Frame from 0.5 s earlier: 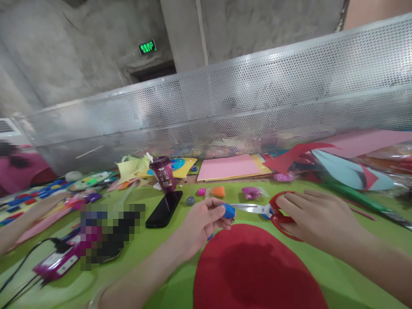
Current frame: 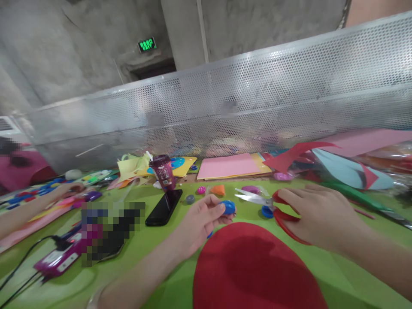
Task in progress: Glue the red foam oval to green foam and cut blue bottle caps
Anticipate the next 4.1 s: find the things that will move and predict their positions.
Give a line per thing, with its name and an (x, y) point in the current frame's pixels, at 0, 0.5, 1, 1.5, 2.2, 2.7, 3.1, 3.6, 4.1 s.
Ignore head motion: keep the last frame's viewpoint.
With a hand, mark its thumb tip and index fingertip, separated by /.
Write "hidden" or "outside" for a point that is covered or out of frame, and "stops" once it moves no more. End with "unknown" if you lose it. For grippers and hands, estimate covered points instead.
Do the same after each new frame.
red-handled scissors: (274, 205) (272, 215) (273, 216) (274, 217) (273, 223) (271, 216) (270, 213) (271, 216) (273, 219)
blue bottle cap: (228, 208) (229, 212) (230, 213) (230, 215) (227, 224) (225, 217) (225, 211) (224, 209) (225, 213)
left hand: (227, 206)/(219, 207) (229, 212)/(224, 208) (228, 213)/(226, 209) (227, 214)/(223, 211) (223, 212)/(230, 216) (226, 208)/(240, 210) (229, 212)/(237, 206) (227, 213)/(237, 204) (229, 217)/(240, 204)
right hand: (281, 205)/(280, 205) (284, 214)/(279, 218) (284, 213)/(279, 218) (285, 215)/(282, 221) (286, 219)/(281, 225) (284, 213)/(281, 218) (281, 213)/(280, 217) (282, 215)/(279, 218) (285, 217)/(279, 221)

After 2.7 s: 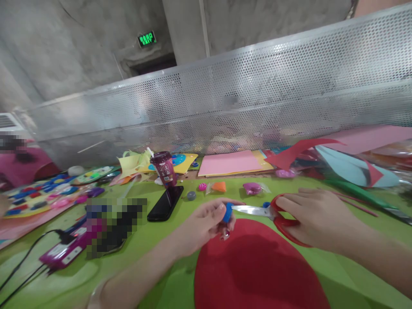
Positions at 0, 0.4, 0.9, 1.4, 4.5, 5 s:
red-handled scissors: (273, 213) (272, 210) (273, 213) (274, 216) (354, 236) (354, 236)
left hand: (227, 205)/(241, 206) (230, 209)/(239, 203) (229, 210)/(239, 200) (231, 214)/(242, 201) unknown

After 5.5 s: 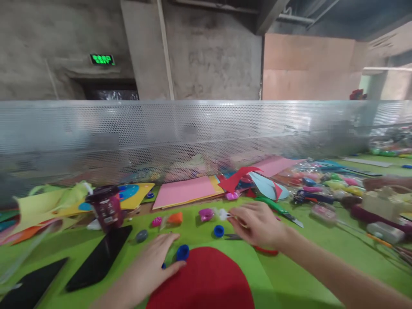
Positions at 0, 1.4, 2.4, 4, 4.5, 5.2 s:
red-handled scissors: (252, 242) (252, 242) (252, 242) (254, 218) (211, 237) (213, 241)
blue bottle cap: hidden (155, 274) (155, 274) (184, 244) (180, 229) (183, 234)
left hand: (181, 259)/(178, 236) (164, 299)/(177, 244) (166, 300)/(177, 245) (191, 254)/(192, 234) (178, 226)/(182, 217) (183, 233)/(181, 230)
right hand: (233, 228)/(233, 218) (251, 229)/(238, 229) (233, 240)/(220, 237) (269, 226)/(262, 221) (217, 238)/(218, 240) (222, 246)/(219, 245)

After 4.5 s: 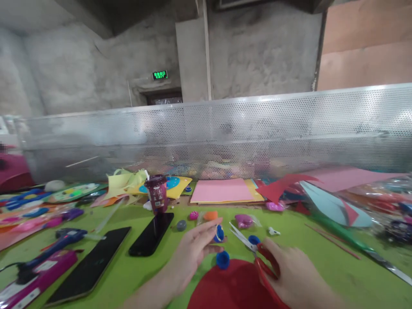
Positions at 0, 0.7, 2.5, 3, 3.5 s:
red-handled scissors: (257, 253) (259, 260) (261, 264) (279, 261) (296, 257)
blue bottle cap: (219, 233) (223, 239) (226, 245) (218, 230) (222, 241)
left hand: (219, 229)/(221, 219) (224, 239)/(220, 234) (224, 244)/(222, 236) (218, 226)/(214, 225) (223, 235)/(219, 234)
right hand: (260, 255)/(261, 258) (267, 267)/(263, 265) (265, 275)/(269, 286) unknown

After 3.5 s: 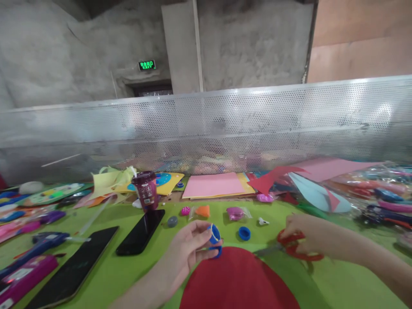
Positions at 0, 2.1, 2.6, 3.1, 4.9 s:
red-handled scissors: (285, 245) (305, 239) stops
blue bottle cap: (214, 234) (212, 236) (216, 235) (211, 238) (208, 250)
left hand: (214, 229)/(211, 228) (214, 228)/(210, 228) (214, 228)/(210, 228) (214, 230)/(211, 229) (221, 238)/(218, 237)

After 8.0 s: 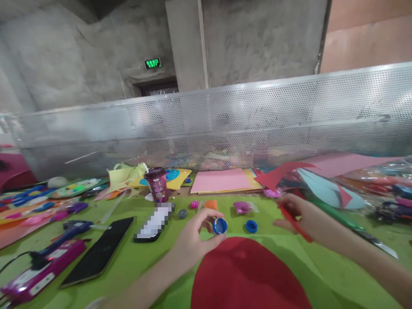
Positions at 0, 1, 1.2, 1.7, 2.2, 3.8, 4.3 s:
red-handled scissors: (287, 211) (255, 247) (255, 248) (255, 249) (288, 215) (283, 220) (287, 220)
blue bottle cap: (220, 226) (218, 225) (218, 224) (218, 225) (208, 219) hidden (203, 222)
blue bottle cap: (251, 227) (251, 227) (251, 227) (251, 227) (251, 227) hidden (244, 253)
left hand: (224, 236)/(223, 219) (227, 235)/(218, 220) (227, 234)/(219, 219) (227, 234)/(218, 218) (214, 225)/(215, 213) (226, 239)/(227, 222) (245, 264)/(249, 248)
right hand: (279, 221)/(282, 215) (256, 252)/(254, 254) (254, 253)/(259, 259) (248, 256)/(261, 263) (293, 220)/(294, 218) unknown

